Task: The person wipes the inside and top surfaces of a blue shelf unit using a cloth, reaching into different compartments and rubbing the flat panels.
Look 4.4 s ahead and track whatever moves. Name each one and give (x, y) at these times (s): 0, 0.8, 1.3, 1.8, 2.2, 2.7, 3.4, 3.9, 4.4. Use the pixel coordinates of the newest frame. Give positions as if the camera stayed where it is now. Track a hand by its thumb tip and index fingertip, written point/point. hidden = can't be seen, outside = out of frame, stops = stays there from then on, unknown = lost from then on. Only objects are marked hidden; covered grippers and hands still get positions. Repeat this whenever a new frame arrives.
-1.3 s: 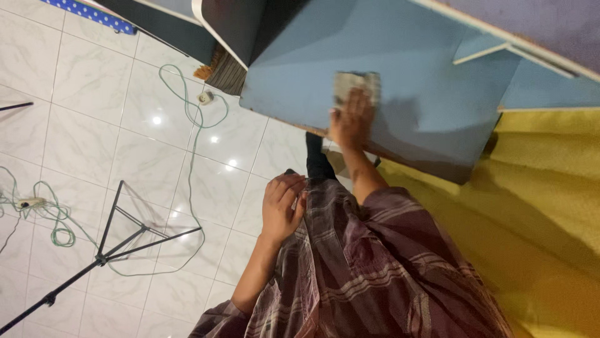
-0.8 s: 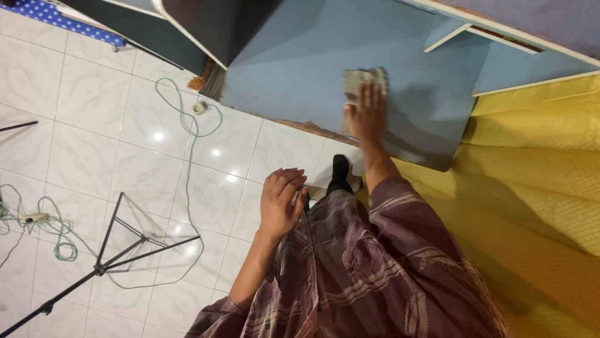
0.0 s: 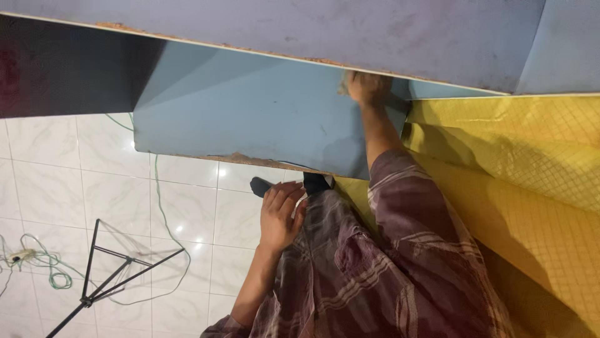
gray and mauve cleaning cloth: (347, 84) (344, 134) (213, 185) (153, 264) (123, 278) (122, 278) (131, 240) (119, 252) (100, 268)
left hand: (303, 201)/(304, 189) (279, 230)/(279, 220) (189, 262)/(182, 256) (152, 280)/(142, 270) (119, 310)/(137, 288) (122, 299)/(118, 296) (117, 263)/(123, 257) (92, 274)/(95, 261) (90, 289)/(84, 278)
right hand: (352, 64)/(367, 53) (327, 149)/(342, 130) (214, 189)/(220, 187) (157, 259)/(152, 259) (128, 274)/(122, 270) (139, 270)/(141, 265) (138, 221)/(127, 217) (115, 224)/(99, 231) (95, 234)/(92, 241)

